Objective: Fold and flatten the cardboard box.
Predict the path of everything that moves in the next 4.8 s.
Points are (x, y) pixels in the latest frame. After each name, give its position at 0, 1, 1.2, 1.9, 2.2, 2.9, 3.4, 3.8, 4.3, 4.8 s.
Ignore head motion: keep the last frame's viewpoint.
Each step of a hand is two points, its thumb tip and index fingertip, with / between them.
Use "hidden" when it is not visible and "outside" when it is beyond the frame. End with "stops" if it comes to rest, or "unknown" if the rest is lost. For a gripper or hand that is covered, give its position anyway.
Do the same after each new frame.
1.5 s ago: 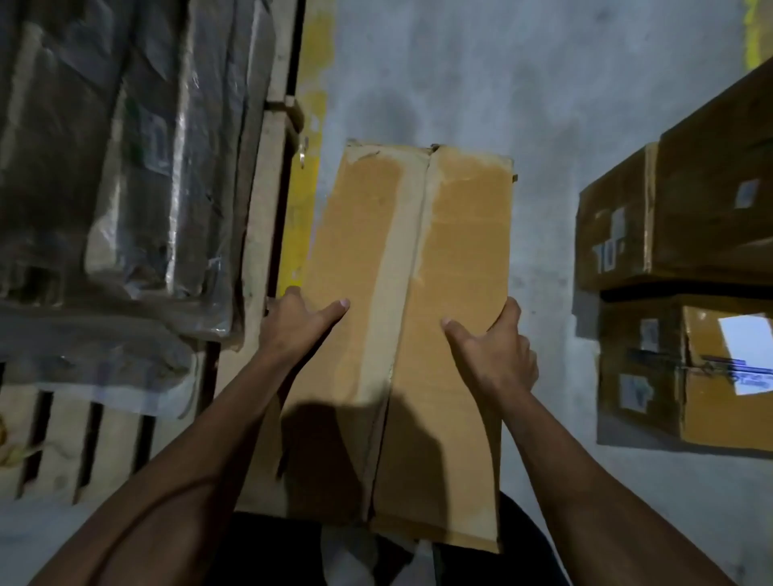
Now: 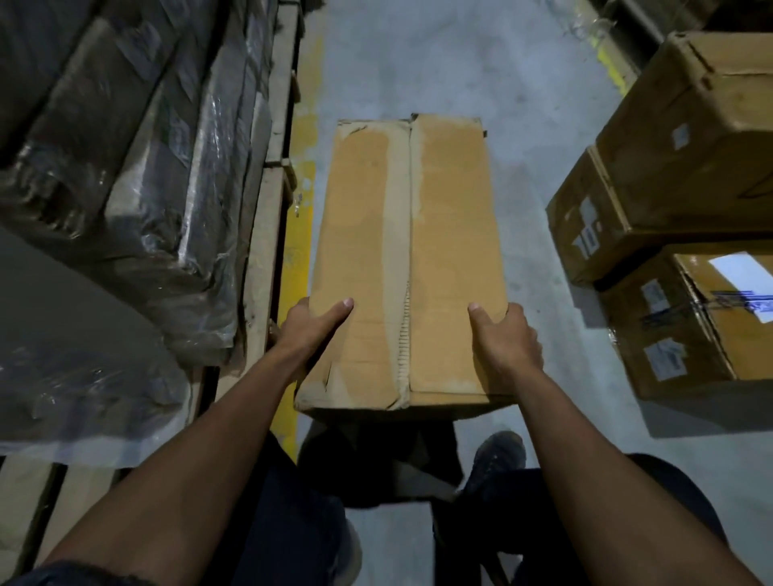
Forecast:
brown Crompton ceiling fan cardboard box: (407, 266) (390, 266) (371, 268) (407, 312) (411, 312) (398, 276) (394, 295) (406, 304) (408, 301) (409, 294)
left hand: (355, 294)/(331, 302) (390, 261)/(369, 227) (412, 280)/(388, 235) (407, 347)/(386, 319) (349, 331)/(312, 318) (317, 295)/(274, 280) (298, 304)/(277, 317) (377, 355)/(336, 339) (392, 376)/(327, 361) (394, 376)/(359, 346)
right hand: (478, 300)/(501, 310) (469, 308)/(463, 324) (463, 325)/(451, 348) (494, 325)/(497, 339) (495, 343)/(510, 353) (475, 314)/(487, 310) (477, 338)/(500, 341) (479, 354)/(496, 358) (465, 340)/(501, 349) (462, 354)/(502, 367)

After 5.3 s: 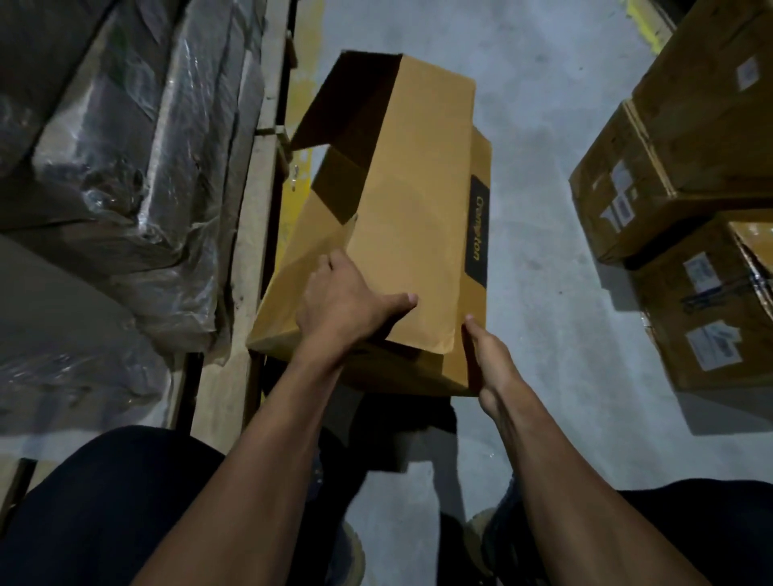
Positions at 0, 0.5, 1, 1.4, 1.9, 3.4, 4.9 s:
brown Crompton ceiling fan cardboard box: (384, 236) (394, 245) (406, 251) (420, 264) (399, 257) (394, 276) (394, 295)
left hand: (414, 294)/(346, 254) (479, 338)/(427, 293) (490, 339)/(464, 326) (431, 353)/(421, 345) (404, 336)/(390, 321) (396, 404)/(376, 390) (416, 206)/(411, 229)
right hand: (463, 313)/(452, 328) (514, 280)/(510, 306) (461, 268)/(483, 300) (517, 314)/(517, 322) (492, 327)/(483, 318) (483, 342)/(488, 332) (487, 248)/(506, 243)

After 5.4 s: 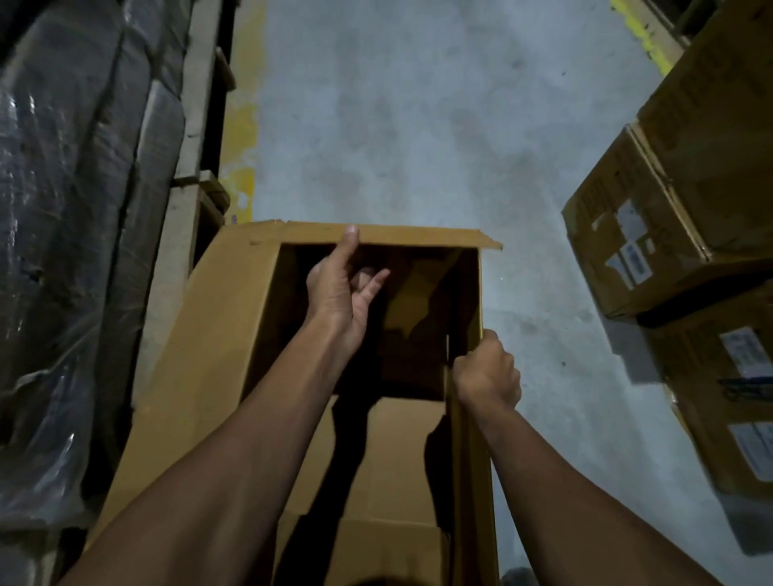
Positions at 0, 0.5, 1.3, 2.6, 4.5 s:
brown Crompton ceiling fan cardboard box: (356, 405) (374, 388) (348, 442) (337, 531) (337, 460)
left hand: (359, 232)/(364, 237) (382, 242)/(381, 216) (285, 384)/(262, 336) (186, 531)/(188, 516) outside
right hand: (467, 356)/(480, 340) (466, 355)/(482, 330) (475, 400)/(487, 380) (505, 575)/(497, 536) outside/(598, 499)

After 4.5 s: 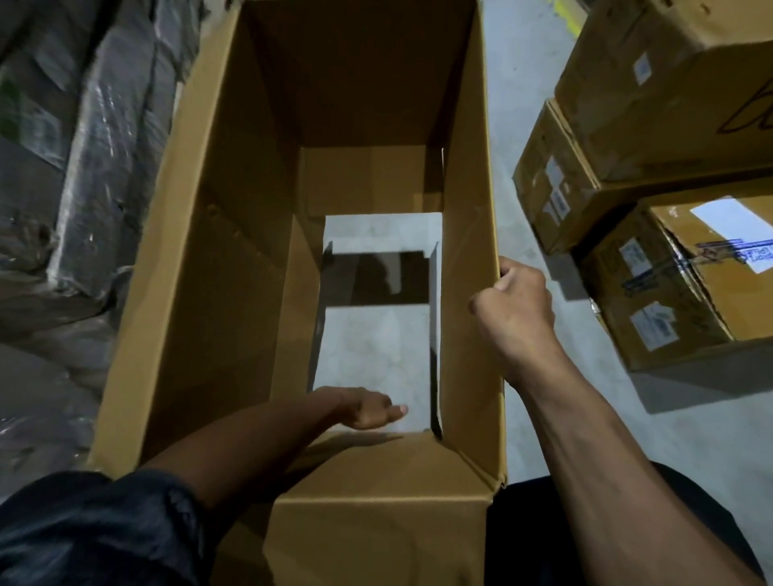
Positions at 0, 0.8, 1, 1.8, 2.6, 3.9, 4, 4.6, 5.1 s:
brown Crompton ceiling fan cardboard box: (332, 284) (334, 294) (336, 272) outside hidden outside outside outside outside
left hand: (411, 407)/(391, 408) (228, 276)/(196, 228) (228, 252)/(222, 237) outside unknown
right hand: (477, 298)/(469, 262) (474, 300)/(457, 276) (472, 282)/(463, 254) outside outside outside outside outside outside

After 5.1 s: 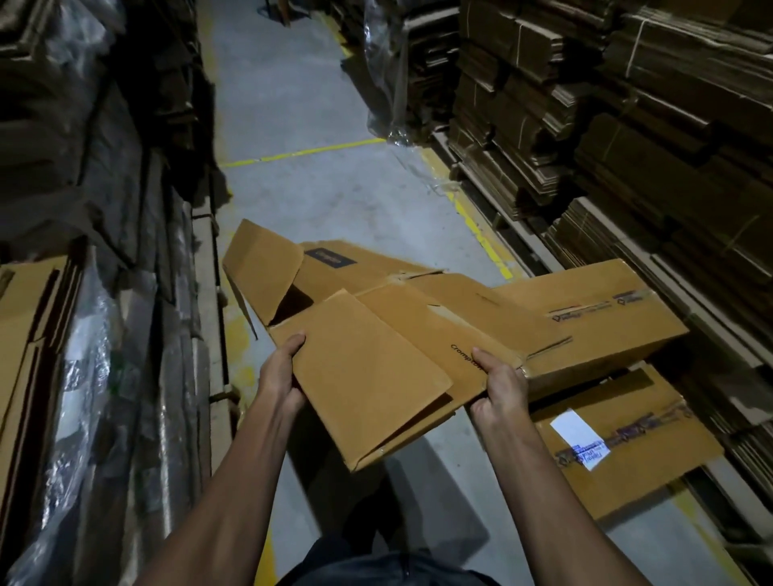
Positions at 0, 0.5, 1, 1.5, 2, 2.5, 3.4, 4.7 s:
brown Crompton ceiling fan cardboard box: (380, 332) (423, 392) (405, 430) (399, 458) (378, 432) (373, 437) (364, 488) outside
left hand: (308, 332)/(310, 338) (316, 424)/(348, 424) (322, 563)/(341, 570) outside (226, 523)/(249, 533) (225, 485)/(231, 502) (249, 483)/(242, 493) outside
right hand: (465, 353)/(474, 348) (515, 386)/(523, 377) (482, 407)/(488, 391) (465, 407)/(483, 401) (454, 410)/(461, 395) (454, 423)/(449, 412) (494, 476)/(492, 492) (250, 357)/(257, 358)

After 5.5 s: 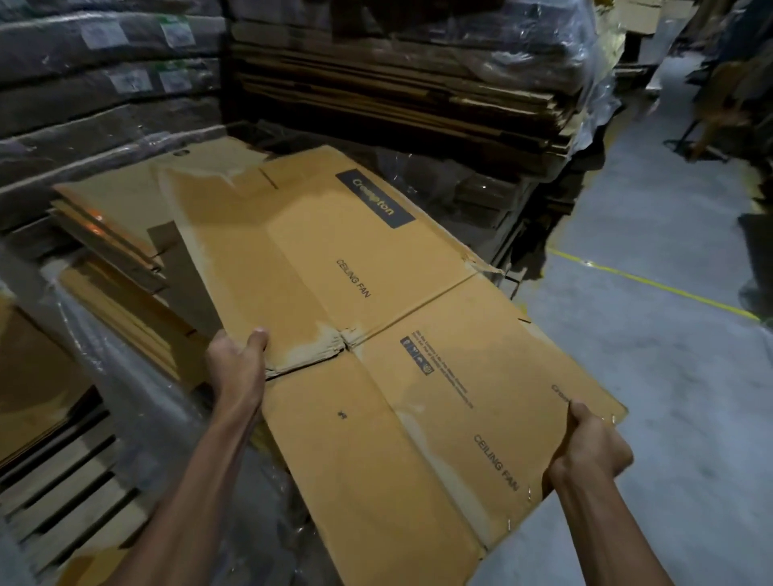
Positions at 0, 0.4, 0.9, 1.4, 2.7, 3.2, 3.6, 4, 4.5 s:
brown Crompton ceiling fan cardboard box: (380, 332) (359, 264) (336, 245) (367, 221) (292, 189) (276, 202) (276, 202) (276, 202) hidden
left hand: (258, 331)/(251, 325) (248, 264)/(236, 260) (240, 283)/(203, 288) (433, 336)/(385, 293) (326, 266)/(301, 247) (341, 273)/(321, 254) (407, 304)/(395, 295) (521, 417)/(509, 404) outside
right hand: (560, 401)/(573, 410) (541, 317)/(545, 324) (447, 275)/(455, 267) (441, 298)/(434, 267) (356, 243)/(351, 220) (382, 247)/(383, 234) (463, 303)/(471, 298) (601, 479)/(619, 480) outside

